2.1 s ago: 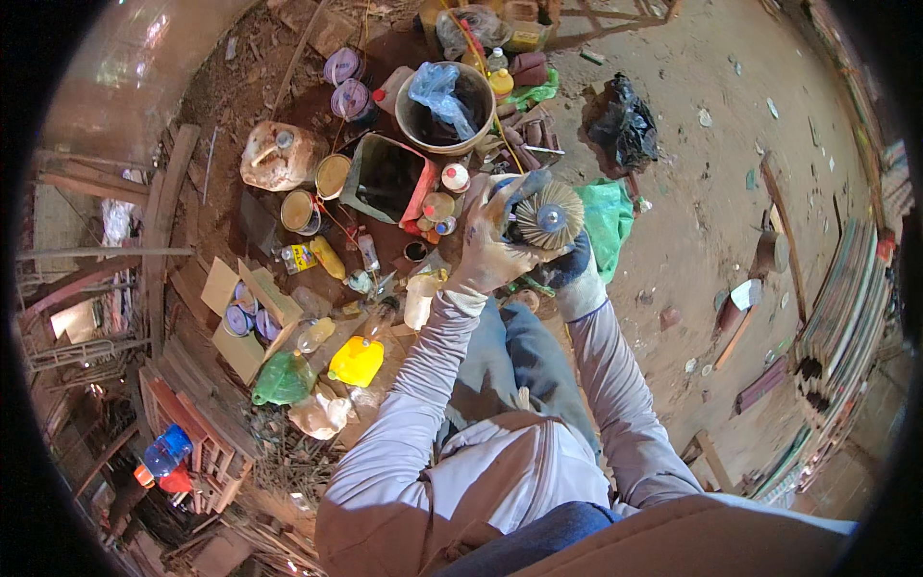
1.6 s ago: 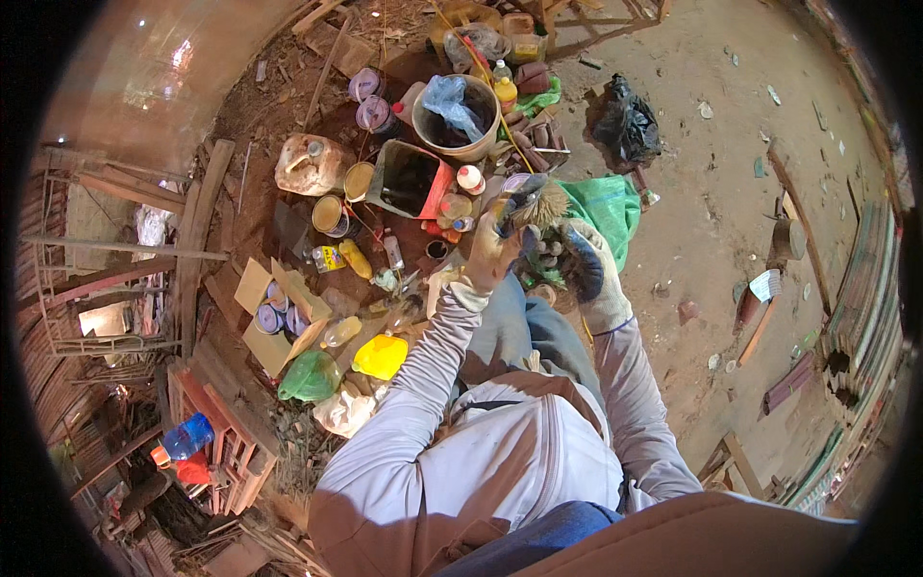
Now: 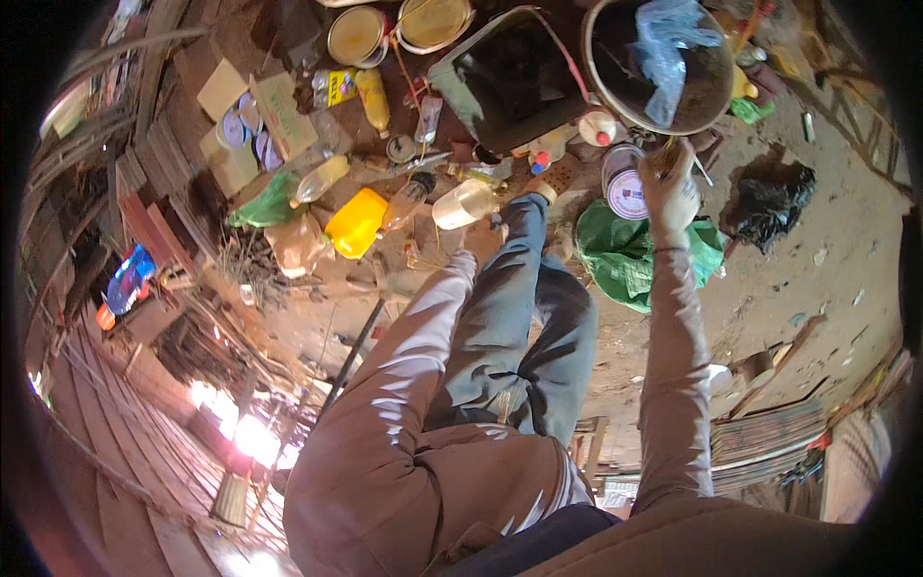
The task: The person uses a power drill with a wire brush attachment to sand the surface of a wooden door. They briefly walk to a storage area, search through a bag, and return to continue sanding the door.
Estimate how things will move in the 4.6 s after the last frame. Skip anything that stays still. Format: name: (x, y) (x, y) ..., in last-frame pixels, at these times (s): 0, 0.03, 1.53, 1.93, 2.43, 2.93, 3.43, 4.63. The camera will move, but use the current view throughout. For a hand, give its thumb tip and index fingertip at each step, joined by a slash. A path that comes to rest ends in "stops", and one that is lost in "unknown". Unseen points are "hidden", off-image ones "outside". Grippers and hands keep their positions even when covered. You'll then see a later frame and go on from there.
brown sanding brush wheel: (665, 156) (664, 149) (649, 94) (627, 93) (636, 92) (636, 93) (633, 92) (628, 92)
left hand: (502, 223)/(492, 213) (506, 233)/(496, 224) (574, 79)/(574, 65) (574, 76)/(572, 73) (513, 63)/(513, 49) (524, 94)/(529, 78) (501, 40)/(504, 26) (512, 120)/(500, 103)
right hand: (642, 166)/(676, 149) (645, 145)/(677, 128) (636, 89)/(659, 76) (628, 90)/(650, 75) (624, 91)/(647, 74) (623, 96)/(645, 74) (616, 94)/(639, 73) (616, 90)/(639, 75)

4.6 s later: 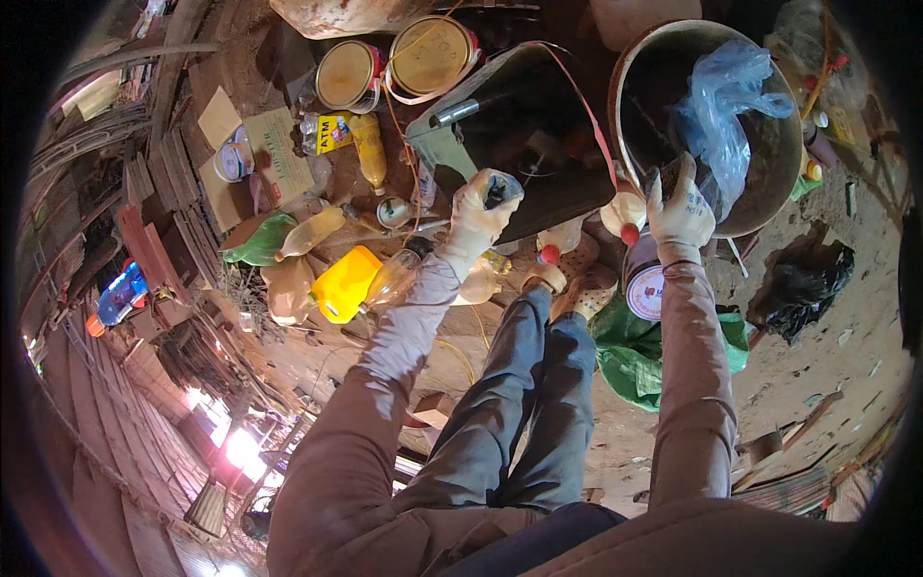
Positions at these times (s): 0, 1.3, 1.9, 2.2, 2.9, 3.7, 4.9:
brown sanding brush wheel: (671, 177) (671, 179) (670, 180) (671, 182) (677, 184) (691, 187) (692, 178)
gray sanding brush wheel: (499, 189) (532, 141) (514, 134) (525, 149) hidden hidden hidden
left hand: (522, 202)/(510, 179) (511, 126)/(535, 117) (463, 121)/(542, 108) (458, 141)/(549, 122) (568, 185)/(548, 161) (545, 161)/(516, 149) (623, 245)/(608, 202)
right hand: (657, 175)/(687, 155) (659, 179)/(688, 156) (658, 178)/(687, 154) (658, 181)/(686, 158) (661, 182)/(695, 159) (675, 183)/(706, 162) (676, 172)/(706, 156)

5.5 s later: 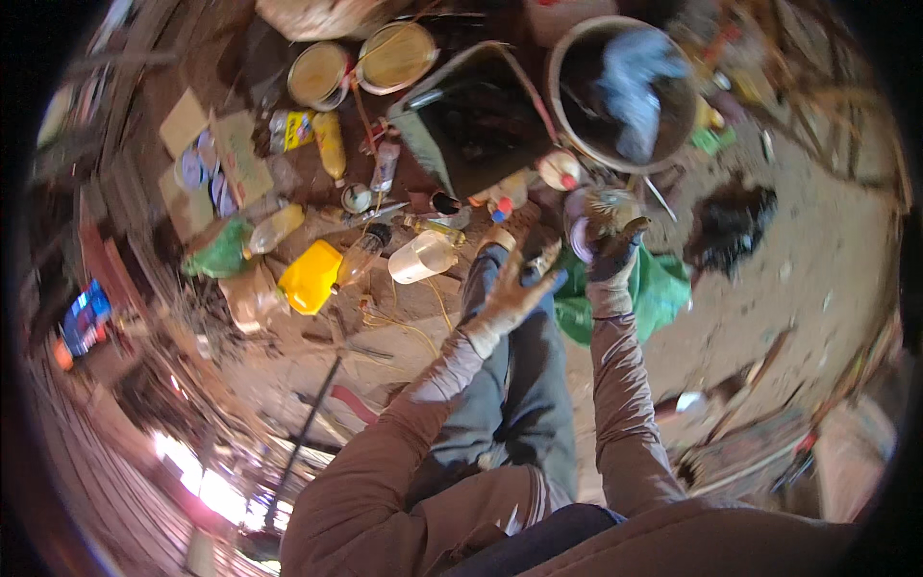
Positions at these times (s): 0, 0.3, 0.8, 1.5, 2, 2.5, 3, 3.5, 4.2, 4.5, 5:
brown sanding brush wheel: (610, 215) (621, 378) (576, 527) (520, 530) (575, 517) (588, 547) (594, 531) hidden hidden hidden hidden
gray sanding brush wheel: (539, 255) (609, 364) (570, 514) (532, 549) (587, 524) (596, 533) (643, 524) (629, 536) (603, 537) (594, 537) (583, 537)
left hand: (549, 289)/(543, 248) (603, 387)/(631, 338) (542, 531)/(597, 498) (526, 551)/(532, 548) (582, 528)/(586, 521) (592, 536)/(592, 531) (641, 525)/(643, 520) (625, 539)/(630, 532) (644, 507)/(646, 502) (632, 515)/(637, 510) (580, 539)/(584, 535)
right hand: (645, 218)/(623, 195) (681, 363)/(621, 332) (584, 536)/(583, 511) (531, 532)/(541, 527) (583, 520)/(591, 512) (591, 549)/(594, 543) (596, 533)/(593, 530) (581, 523)/(572, 525) (575, 516)/(570, 511) (583, 528)/(582, 525) (561, 530)/(560, 527)

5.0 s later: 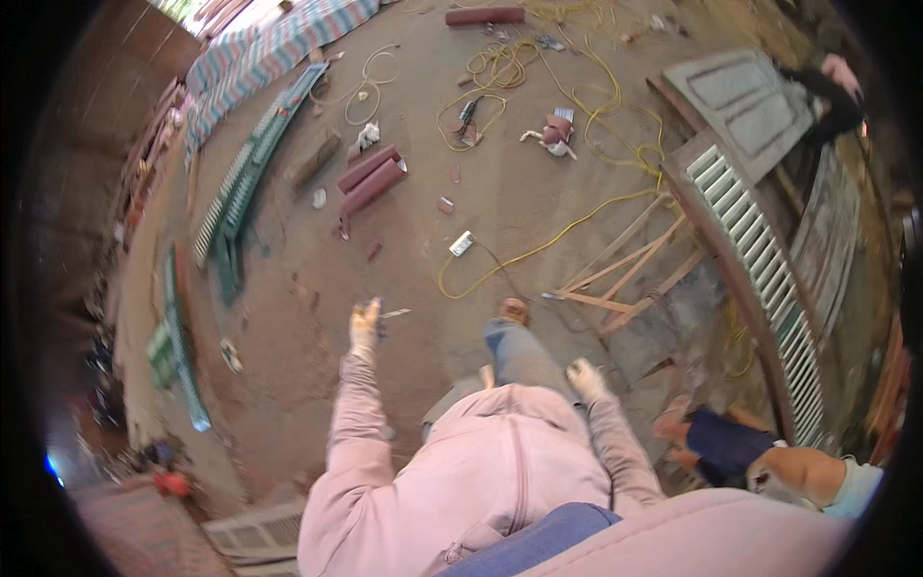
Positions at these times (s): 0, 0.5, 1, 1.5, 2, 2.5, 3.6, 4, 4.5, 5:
gray sanding brush wheel: (371, 314) (424, 165) (473, 60) (483, 13) outside outside outside outside outside outside
left hand: (376, 310)/(368, 312) (387, 300)/(379, 310) (484, 28)/(482, 36) (461, 36)/(462, 42) outside outside outside outside outside outside
right hand: (561, 372)/(568, 368) (528, 177)/(534, 180) (591, 136)/(593, 145) (573, 56)/(573, 62) (571, 8)/(575, 15) outside outside outside outside outside

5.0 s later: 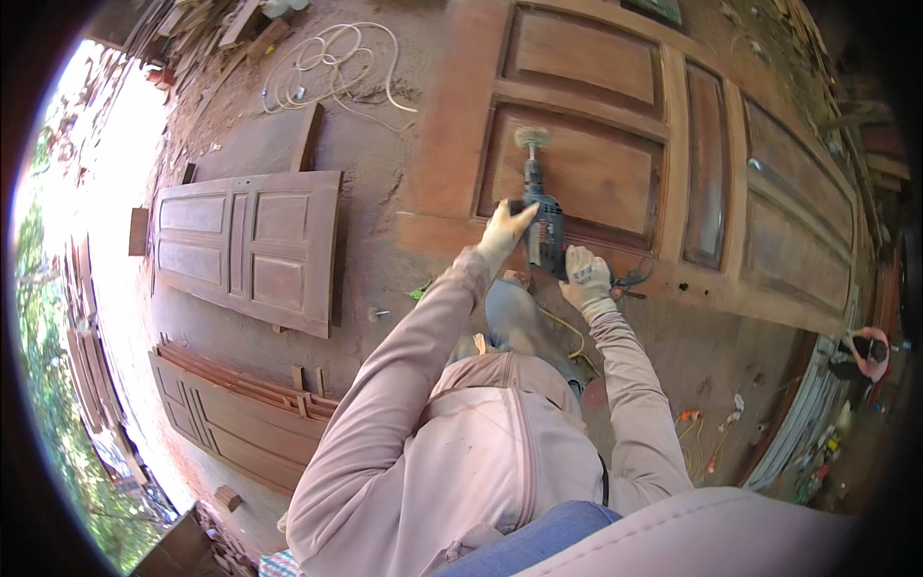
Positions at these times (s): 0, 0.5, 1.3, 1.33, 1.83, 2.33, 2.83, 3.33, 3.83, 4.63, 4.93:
blue power drill with brush attachment: (544, 231) (538, 296) (548, 323) (554, 323) (597, 324) (600, 324) (604, 323) (633, 328) (629, 328) (625, 320) (635, 328)
left hand: (533, 208)/(526, 211) (538, 250)/(546, 251) (550, 263)/(557, 273) (557, 265)/(564, 275) (591, 278)/(590, 288) (601, 281)/(600, 291) (607, 280)/(605, 291) (633, 289)/(632, 298) (626, 293)/(627, 301) (605, 287)/(609, 296) (623, 293)/(624, 298)
right hand: (563, 283)/(572, 248) (558, 350)/(557, 335) (565, 396)/(586, 377) (577, 397)/(592, 383) (647, 369)/(629, 378) (645, 372)/(629, 380) (643, 378)/(627, 383) (667, 381)/(653, 390) (681, 381)/(667, 389) (674, 370)/(659, 379) (676, 381)/(660, 387)

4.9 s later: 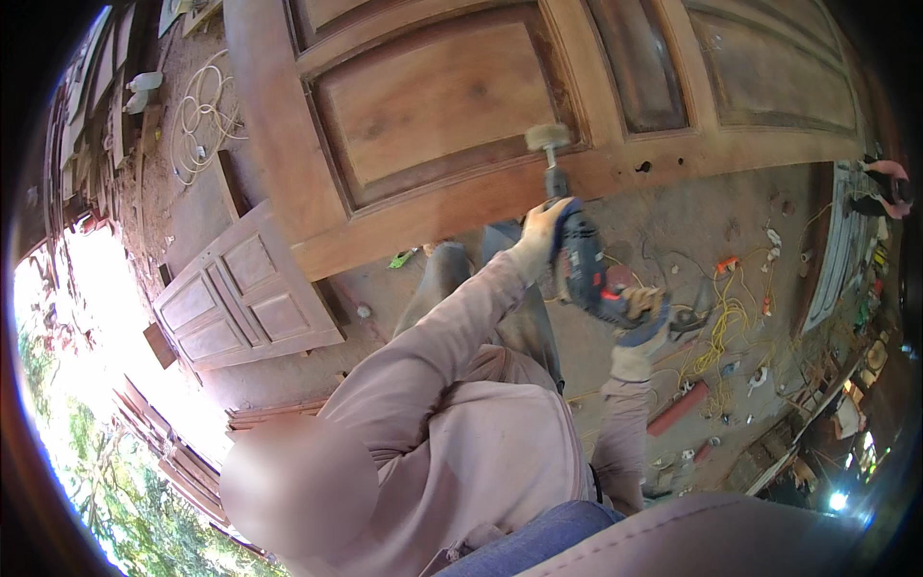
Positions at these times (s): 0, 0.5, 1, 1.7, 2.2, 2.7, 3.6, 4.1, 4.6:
blue power drill with brush attachment: (578, 258) (536, 266) (554, 259) (457, 282) (432, 291) (429, 291) (547, 270) (524, 211) (501, 217)
left hand: (563, 202)/(570, 204) (524, 207)/(530, 209) (547, 197)/(552, 206) (447, 226)/(461, 227) (427, 235)/(439, 233) (416, 235)/(430, 235) (546, 206)/(550, 218) (544, 156)/(547, 161) (535, 165)/(539, 169)
right hand: (663, 294)/(645, 307) (625, 301)/(608, 315) (635, 302)/(618, 313) (554, 308)/(538, 325) (518, 320)/(506, 334) (517, 314)/(506, 330) (627, 317)/(610, 328) (549, 280)/(561, 279) (502, 284)/(517, 270)

